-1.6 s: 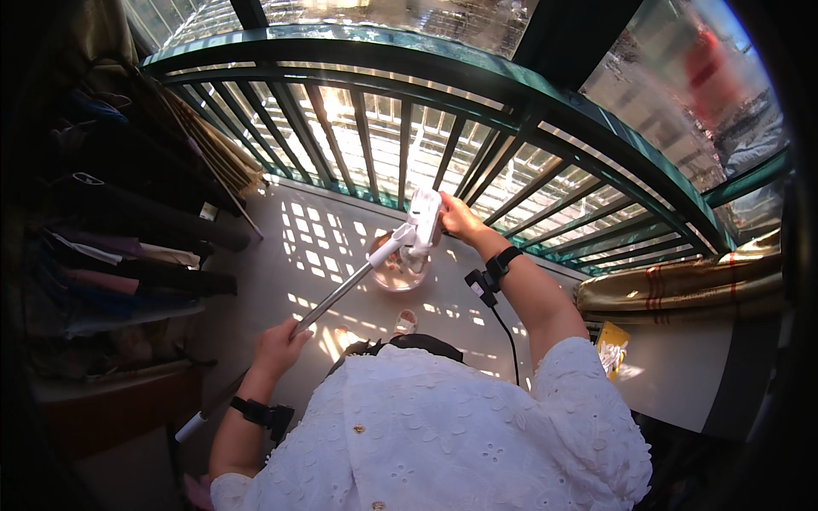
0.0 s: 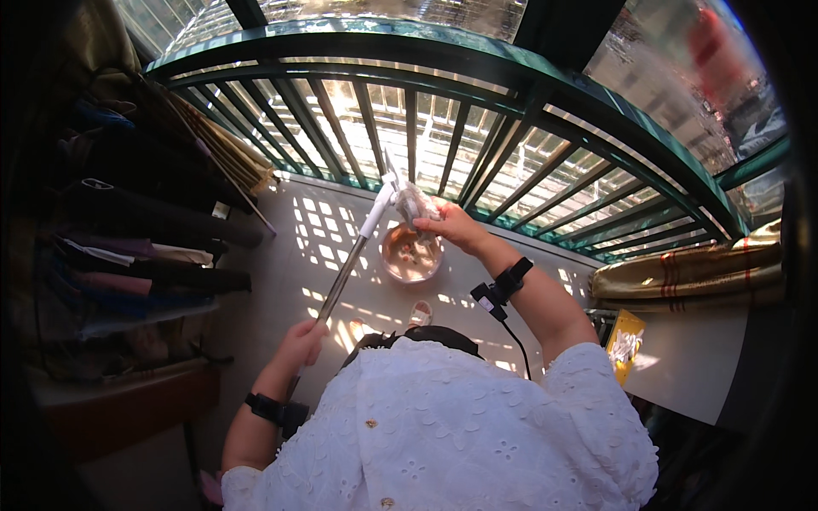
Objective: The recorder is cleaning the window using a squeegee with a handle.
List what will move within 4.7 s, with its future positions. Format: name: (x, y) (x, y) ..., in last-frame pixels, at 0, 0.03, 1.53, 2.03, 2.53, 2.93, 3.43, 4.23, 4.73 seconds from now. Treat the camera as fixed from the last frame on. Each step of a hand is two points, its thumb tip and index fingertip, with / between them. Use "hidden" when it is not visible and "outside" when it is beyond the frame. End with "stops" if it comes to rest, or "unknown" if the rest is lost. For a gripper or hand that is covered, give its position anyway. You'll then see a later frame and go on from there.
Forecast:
long-handled squeegee with white cloth head: (348, 268) (347, 268) (349, 275) (349, 286) (357, 295) (349, 291) (351, 291) (360, 303) (355, 294)
left hand: (323, 325)/(326, 338) (325, 325)/(327, 337) (311, 338)/(315, 353) (309, 345)/(317, 361) (312, 356)/(327, 372) (309, 355)/(324, 370) (308, 354)/(324, 367) (310, 353)/(326, 365) (306, 345)/(330, 357)
right hand: (415, 223)/(415, 213) (414, 223)/(416, 212) (447, 187)/(439, 175) (443, 154)/(434, 159) (447, 144)/(443, 139) (463, 148)/(456, 149) (438, 149)/(431, 144) (426, 159)/(425, 175) (441, 149)/(422, 164)

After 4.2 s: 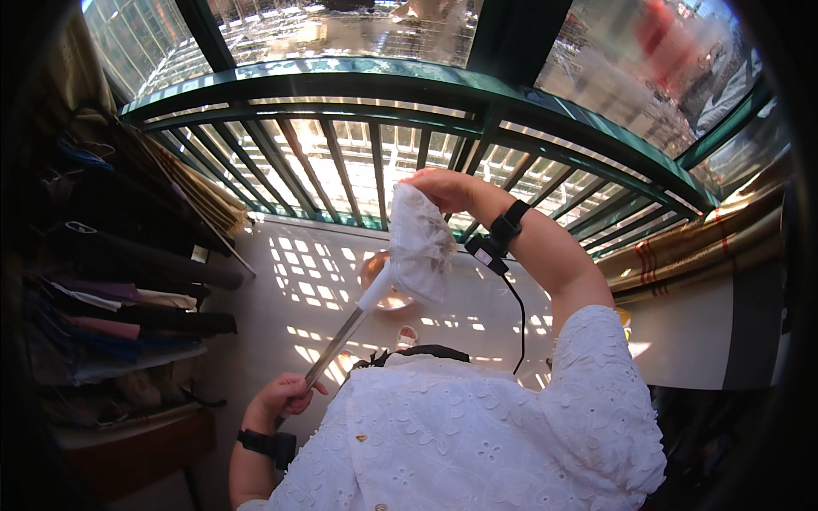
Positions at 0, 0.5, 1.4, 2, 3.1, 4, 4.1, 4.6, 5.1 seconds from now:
long-handled squeegee with white cloth head: (348, 328) (343, 319) (331, 264) (338, 275) (334, 294) (283, 250) (285, 255) (311, 322) (316, 361)
left hand: (305, 382)/(322, 393) (301, 374)/(324, 385) (297, 346)/(324, 356) (307, 353)/(333, 367) (310, 342)/(309, 352) (272, 290)/(264, 286) (275, 293)/(268, 290) (302, 347)/(297, 351) (312, 383)/(307, 386)
right hand: (396, 186)/(397, 201) (409, 175)/(393, 191) (433, 166)/(425, 163) (409, 192)/(407, 188) (483, 240)/(483, 233) (353, 183)/(352, 159) (360, 190)/(361, 173) (433, 304)/(436, 307) (430, 300)/(429, 305)

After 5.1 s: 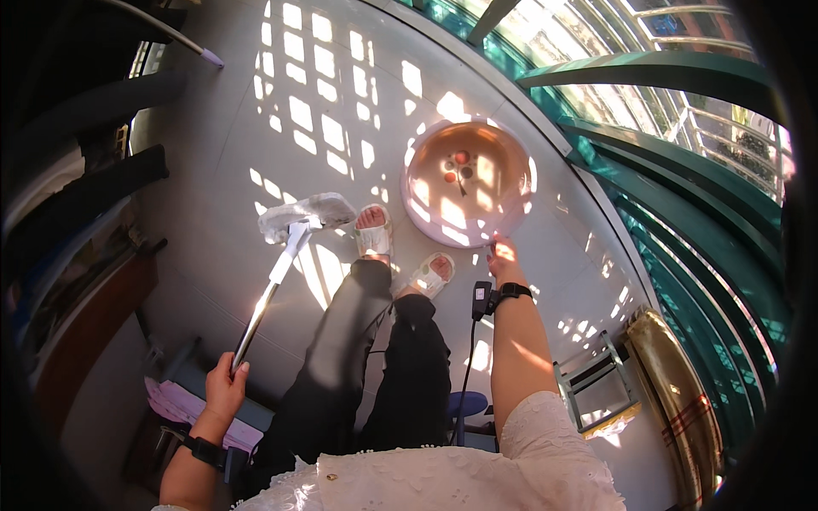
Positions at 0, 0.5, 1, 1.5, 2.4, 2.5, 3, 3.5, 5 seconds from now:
long-handled squeegee with white cloth head: (262, 307) (244, 322) (231, 383) (233, 427) (171, 403) (149, 403) hidden hidden hidden
pink plastic basin: (468, 183) (453, 175) (470, 307) (397, 461) outside outside hidden hidden hidden
left hand: (245, 365)/(238, 364) (233, 377)/(225, 375) (244, 436)/(239, 431) (250, 457)/(247, 453) (201, 440)/(201, 435) (183, 440)/(179, 429) (104, 457)/(69, 421) unknown
right hand: (497, 228)/(491, 234) (480, 232)/(477, 230) (544, 340)/(538, 327) (487, 456)/(489, 440) outside outside unknown

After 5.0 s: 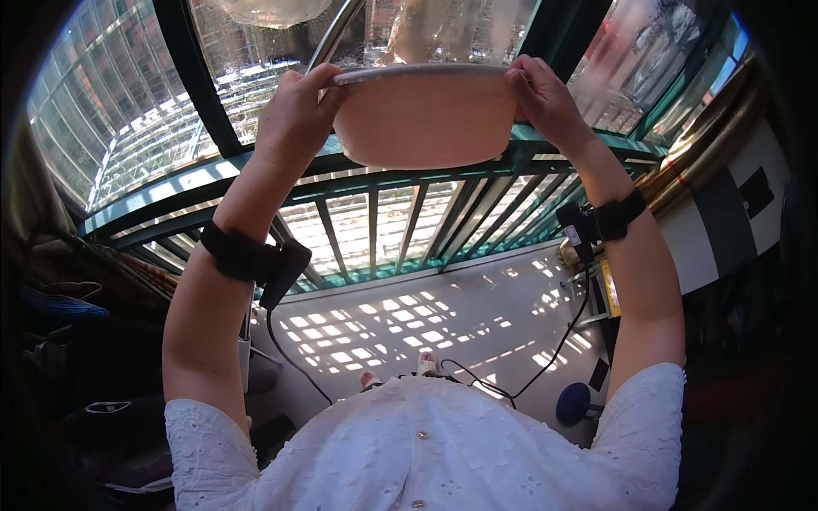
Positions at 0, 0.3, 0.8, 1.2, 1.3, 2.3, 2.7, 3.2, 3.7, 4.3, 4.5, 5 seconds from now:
long-handled squeegee with white cloth head: (331, 41) (312, 45) (252, 163) (227, 234) (229, 241) (243, 261) (247, 261) (256, 260) (257, 259) (257, 265) (257, 267) (264, 269)
pink plastic basin: (424, 112) (419, 97) (422, 99) (431, 119) (433, 122) (412, 112) (419, 114) (418, 119) (420, 116) (412, 91) (410, 91) (412, 108)
left hand: (344, 83)/(338, 79) (300, 98)/(303, 72) (258, 242)/(258, 215) (245, 316)/(243, 294) (248, 318)/(246, 297) (264, 335)/(260, 315) (266, 335)/(263, 315) (270, 334)/(269, 314) (270, 334)/(270, 314) (271, 340)/(271, 319) (270, 342)/(271, 321) (278, 345)/(278, 324)
right hand: (504, 69)/(505, 72) (475, 40)/(482, 40) (491, 11)/(485, 32) (503, 27)/(488, 42) (509, 27)/(494, 41) outside/(461, 8) outside/(470, 16) (473, 2)/(471, 25) (474, 1)/(476, 23) outside/(456, 4) outside/(460, 11) outside/(455, 8)

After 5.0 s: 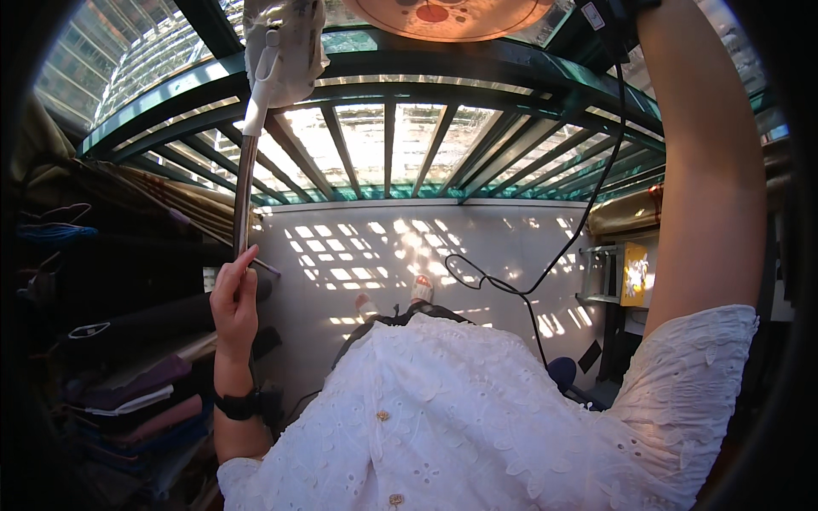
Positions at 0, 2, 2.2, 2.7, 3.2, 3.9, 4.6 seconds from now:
long-handled squeegee with white cloth head: (244, 185) (234, 194) (236, 189) (246, 205) (380, 326) (381, 392) (335, 333)
pink plastic basin: (447, 13) (470, 18) (503, 45) (547, 199) (535, 349) (518, 385) (504, 360)
left hand: (251, 273)/(253, 250) (237, 270)/(237, 251) (236, 263)/(238, 243) (237, 277)/(241, 258) (350, 356)/(352, 334) (417, 406)/(424, 391) (401, 358)/(402, 348)
right hand: outside outside (610, 40)/(643, 25) (565, 298)/(594, 300) (532, 400)/(550, 399) (506, 424)/(524, 424) (494, 407)/(515, 405)

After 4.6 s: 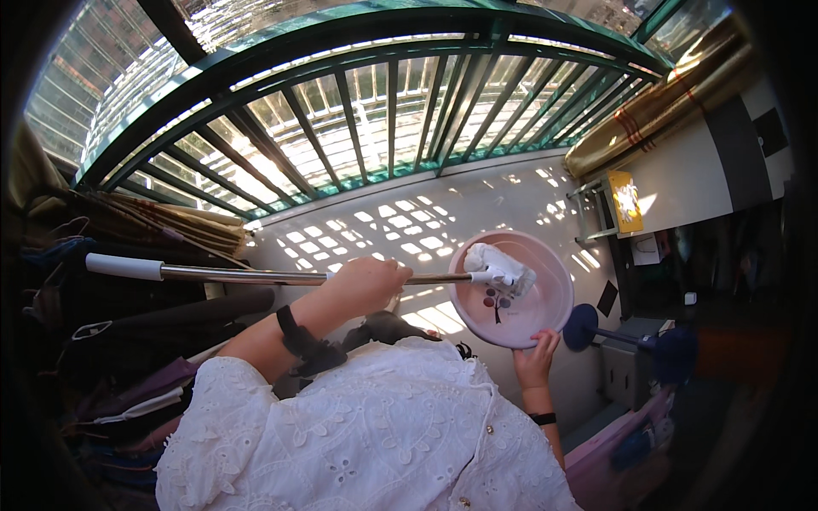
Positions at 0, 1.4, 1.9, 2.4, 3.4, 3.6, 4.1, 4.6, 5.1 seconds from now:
long-handled squeegee with white cloth head: (326, 278) (287, 272) (292, 271) (289, 269) (319, 251) (338, 256) (457, 388) (441, 467) (431, 504)
pink plastic basin: (511, 290) (474, 256) (476, 260) (476, 266) (482, 281) (489, 305) (467, 437) (401, 488) (381, 502)
left hand: (397, 292)/(397, 283) (362, 271)/(364, 267) (373, 272)/(374, 266) (367, 271)/(369, 270) (386, 266)/(392, 262) (407, 279)/(410, 274) (445, 384)/(453, 378) (441, 461)/(449, 463) (438, 501)/(441, 502)
right hand: (517, 345)/(537, 335) (493, 313)/(510, 299) (494, 317)/(512, 305) (493, 323)/(510, 312) (484, 342)/(504, 333) (479, 362)/(499, 359) (415, 455)/(430, 469) (367, 473)/(367, 488) (358, 482)/(355, 496)

